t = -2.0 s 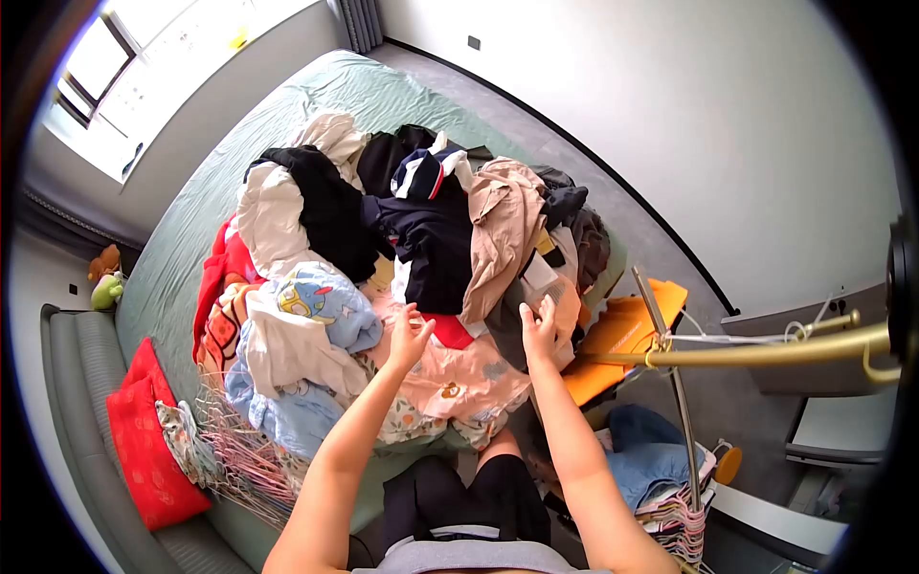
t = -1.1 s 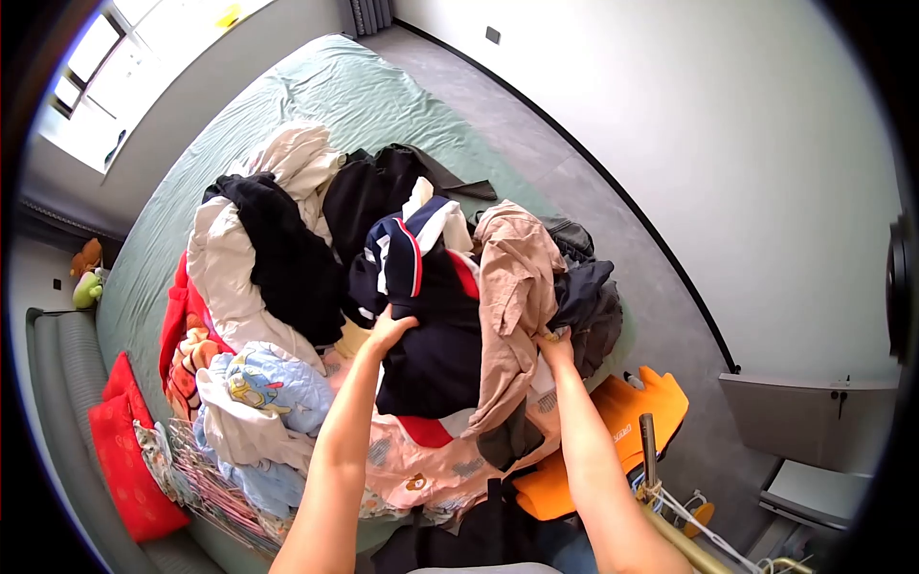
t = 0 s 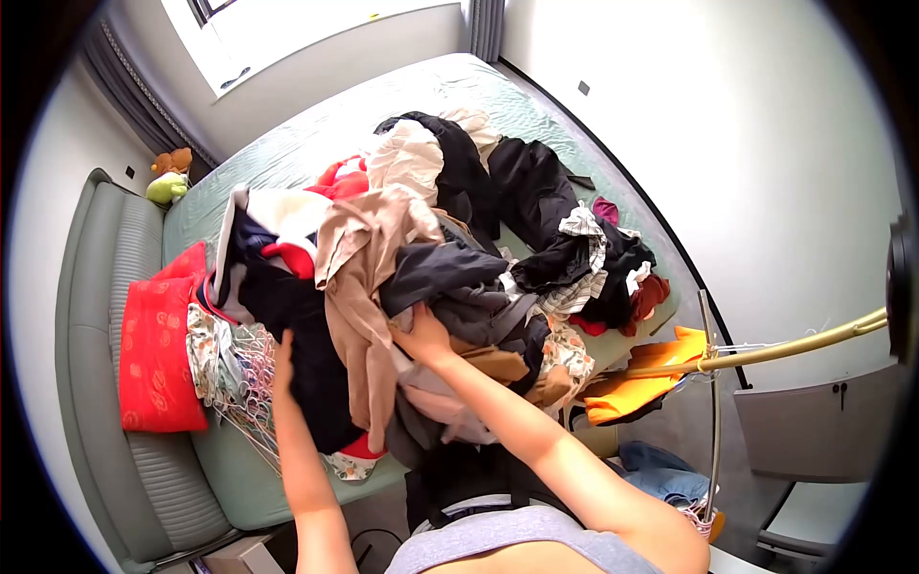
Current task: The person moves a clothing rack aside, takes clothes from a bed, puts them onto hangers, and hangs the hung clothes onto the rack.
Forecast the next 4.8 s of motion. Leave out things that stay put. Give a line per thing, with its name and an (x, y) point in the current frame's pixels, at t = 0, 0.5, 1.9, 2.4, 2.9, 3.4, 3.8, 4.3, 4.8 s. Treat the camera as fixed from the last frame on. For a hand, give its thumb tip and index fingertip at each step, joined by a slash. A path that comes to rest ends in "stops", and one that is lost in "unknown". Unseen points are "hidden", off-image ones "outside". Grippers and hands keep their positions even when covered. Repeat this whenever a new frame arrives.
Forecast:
gold clothing rack: (715, 416) (715, 416) (715, 416) (715, 416) (715, 416) (715, 416) (695, 428) (681, 440) (676, 460)
bundle of navy, beige and pink clothes: (373, 309) (485, 384) stops
bundle of mostly black clothes: (582, 251) (582, 251) (577, 252) (409, 287) (400, 330) stops
black long-sleeved top: (531, 187) (531, 187) (541, 213) (351, 223) (319, 333) stops
white striped shirt: (579, 258) (579, 258) (577, 245) (449, 270) (360, 291) stops
left hand: (291, 333)/(301, 332) (522, 276)/(506, 256) (547, 248)/(535, 238) (349, 285)/(326, 253) (439, 363)/(430, 335) (667, 429)/(680, 413) (636, 439)/(647, 427) (555, 462)/(563, 453) (647, 423)/(650, 400)
right hand: (388, 328)/(414, 295) (548, 302)/(563, 295) (624, 268)/(604, 272) (507, 298)/(497, 303) (539, 392)/(546, 381) (701, 436)/(726, 429) (698, 430)/(703, 428) (683, 440)/(689, 442) (673, 470)/(681, 461)

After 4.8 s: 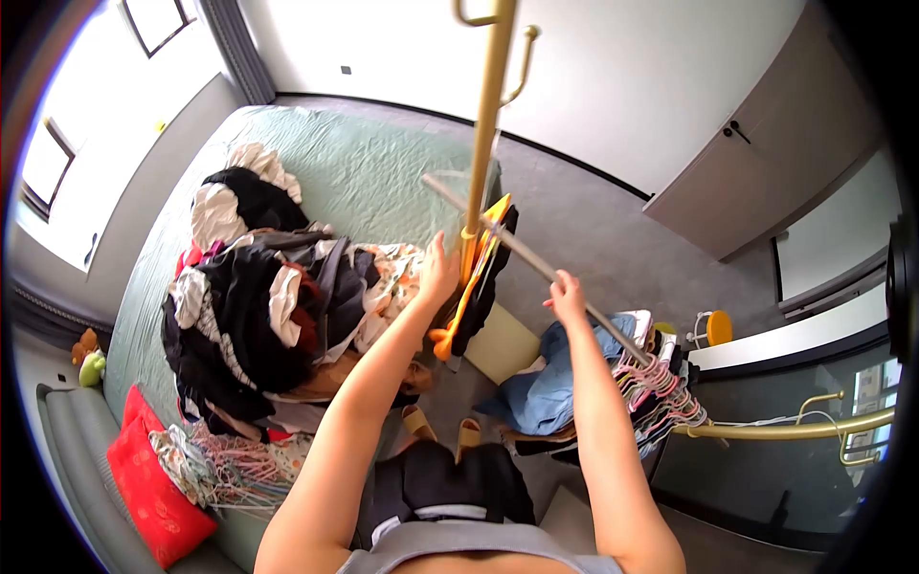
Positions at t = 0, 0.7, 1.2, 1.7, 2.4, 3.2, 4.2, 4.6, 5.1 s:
gold clothing rack: (553, 276) (538, 315) (516, 306) stops
black long-sleeved top: (201, 366) (201, 366) (201, 366) (200, 351) (208, 455) (205, 497) (207, 539) (217, 530) (230, 542)
left hand: (456, 254)/(442, 234) (459, 260)/(445, 267) (324, 396)/(315, 388) (221, 392)/(211, 377) (225, 528)/(217, 513) (190, 550)/(186, 540) (231, 565)/(217, 561) outside outside
right hand: (551, 284)/(556, 272) (528, 334)/(540, 306) (392, 390)/(380, 374) (260, 418)/(254, 403) (228, 461)/(231, 434) (223, 513)/(223, 491) (205, 558)/(202, 555) (210, 528)/(213, 525) (221, 515)/(224, 512)

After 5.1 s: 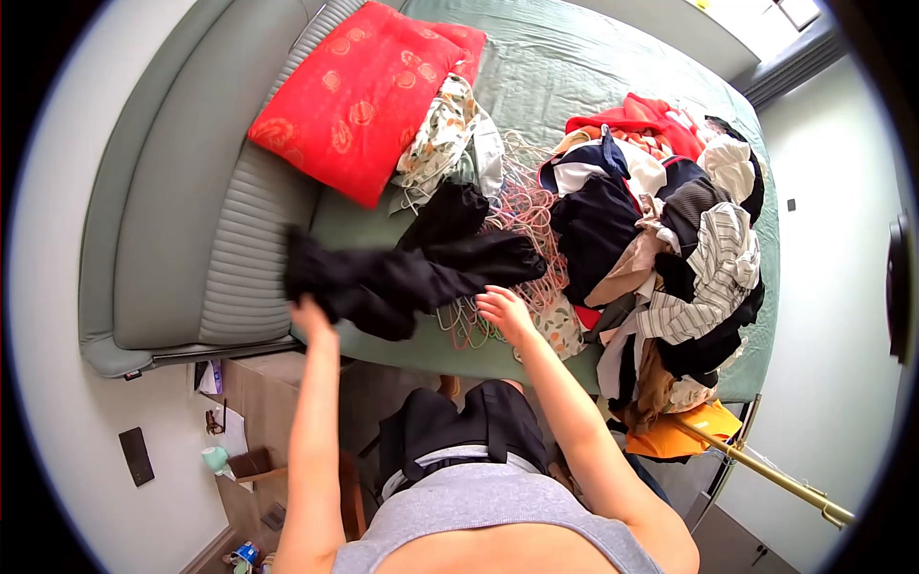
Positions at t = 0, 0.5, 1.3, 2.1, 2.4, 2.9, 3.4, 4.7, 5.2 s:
black long-sleeved top: (402, 273) (371, 258) (409, 252) (430, 282) (419, 304) (482, 343) (520, 368) (610, 485) (569, 529)
white hanger: hidden hidden (535, 246) (588, 309) (497, 327) (615, 378) (615, 470) (662, 513) (613, 563)
left hand: (306, 292)/(298, 288) (341, 312)/(316, 306) (426, 308)/(408, 291) (459, 301)/(453, 285) (474, 339)/(480, 314) (496, 332)/(500, 326) (611, 387)/(602, 366) (659, 503)/(658, 496) (609, 538)/(613, 529)
right hand: (492, 293)/(488, 286) (479, 294)/(493, 288) (563, 281)/(568, 280) (575, 330)/(586, 304) (478, 365)/(501, 329) (578, 393)/(624, 371) (625, 469)/(613, 468) (619, 521)/(626, 523) (580, 561)/(585, 566)

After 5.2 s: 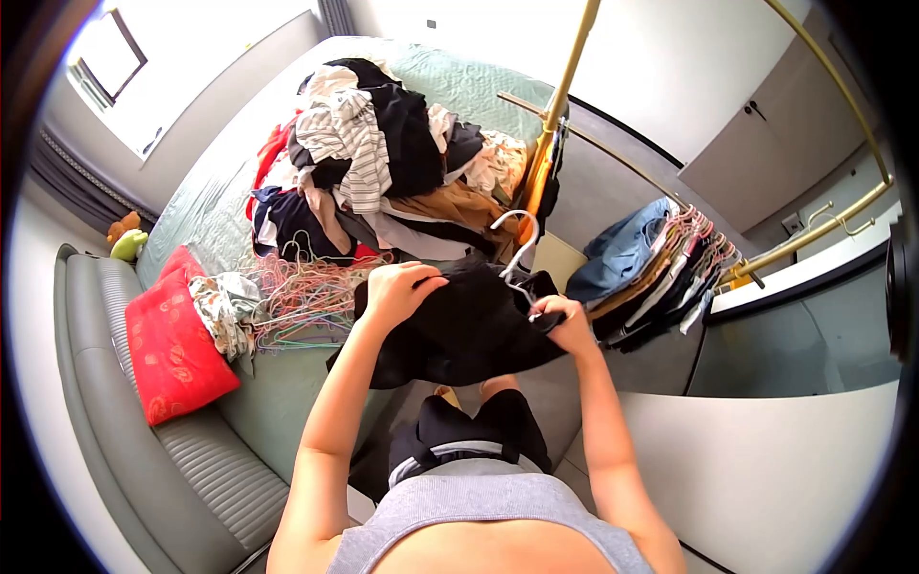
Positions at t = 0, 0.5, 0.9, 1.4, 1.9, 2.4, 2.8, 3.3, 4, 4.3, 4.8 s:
gold clothing rack: (617, 161) (617, 161) (617, 161) (617, 161) (617, 161) (617, 161) (641, 200) (611, 205) (576, 166) stops
black long-sleeved top: (459, 327) (530, 318) (562, 295) (592, 279) (593, 240) (603, 255) (588, 259) stops
white hanger: (514, 280) (635, 292) (647, 260) (630, 213) (663, 199) (668, 220) (661, 217) (661, 217) hidden hidden hidden
left hand: (444, 282)/(435, 275) (539, 256)/(529, 257) (577, 242)/(578, 224) (588, 230)/(590, 223) (607, 194)/(609, 193) (652, 187)/(660, 173) (644, 185)/(644, 177) (632, 198)/(623, 185) (516, 242)/(509, 219) (391, 279)/(384, 265) (338, 259)/(338, 252)
right hand: (540, 324)/(548, 318) (639, 319)/(634, 329) (653, 281)/(644, 283) (627, 233)/(619, 230) (654, 207)/(650, 205) (669, 227)/(667, 231) (692, 232)/(708, 213) (677, 236)/(693, 216) (565, 239)/(563, 222) (421, 243)/(421, 241) (362, 150)/(372, 133)

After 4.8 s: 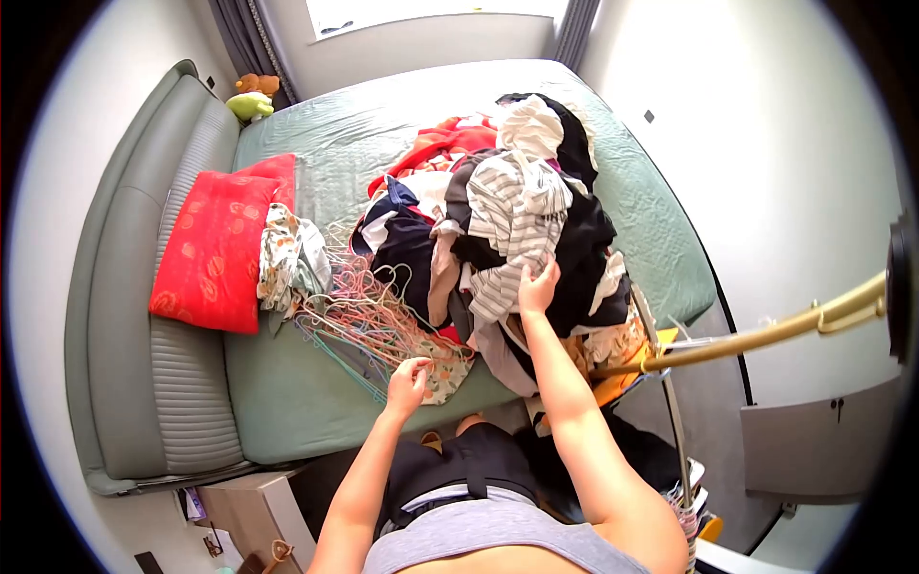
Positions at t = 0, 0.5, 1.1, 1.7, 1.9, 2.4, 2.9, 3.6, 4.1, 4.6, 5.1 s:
white striped shirt: (514, 227) (491, 218) (338, 342) (297, 385) (314, 402) (308, 396) (306, 396) (300, 395) stops
thin pink hanger: hidden hidden hidden hidden hidden (364, 334) (315, 337) (271, 349) stops
cream plastic hanger: hidden hidden hidden hidden hidden (353, 312) (353, 312) (339, 328) (348, 344) (364, 319) (354, 349)
left hand: (423, 370)/(427, 361) (422, 307)/(418, 294) (300, 342)/(291, 329) (314, 401)/(313, 385) (306, 402)/(308, 394) (277, 403)/(279, 401) (270, 405)/(275, 404) (273, 403)/(270, 408) (252, 379)/(254, 376) (246, 390)/(247, 388) (255, 389)/(256, 386)
right hand: (524, 265)/(547, 255) (462, 237)/(462, 232) (388, 277)/(378, 271) (307, 396)/(301, 384) (334, 395)/(326, 386) (410, 340)/(410, 329) (361, 347)/(358, 343) (373, 328)/(375, 334) (372, 348)/(367, 357) (382, 317)/(375, 321) (370, 334)/(367, 342)

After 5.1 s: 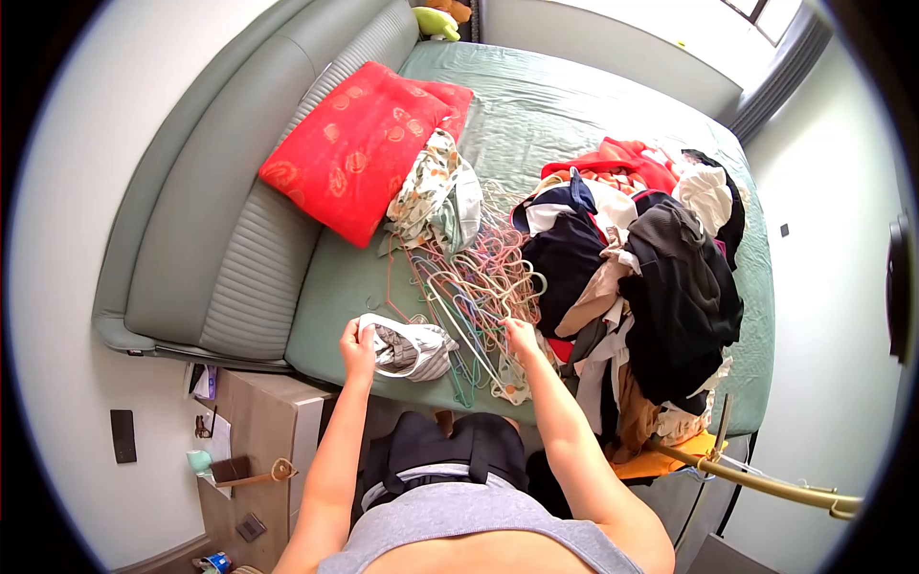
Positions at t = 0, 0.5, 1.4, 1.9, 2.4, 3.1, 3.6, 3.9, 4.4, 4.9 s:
white striped shirt: (406, 349) (406, 351) (402, 338) (475, 382) (543, 530) (578, 561) (596, 546) (606, 532) (598, 539) (582, 553)
cream plastic hanger: (481, 323) (488, 323) (463, 376) (525, 429) (623, 538) (611, 548) (612, 532) (631, 523) (614, 543) outside
left hand: (370, 324)/(371, 321) (368, 326)/(369, 323) (388, 289)/(383, 277) (523, 453)/(537, 434) (595, 536)/(593, 531) (598, 546)/(602, 544) (597, 525)/(604, 523) (621, 517)/(622, 511) (646, 484)/(650, 481) (633, 475)/(636, 471)
right hand: (506, 318)/(498, 323) (515, 318)/(507, 330) (486, 393)/(479, 388) (534, 427)/(532, 427) (632, 550)/(630, 550) outside outside (596, 568)/(602, 566) (597, 569)/(594, 569) outside

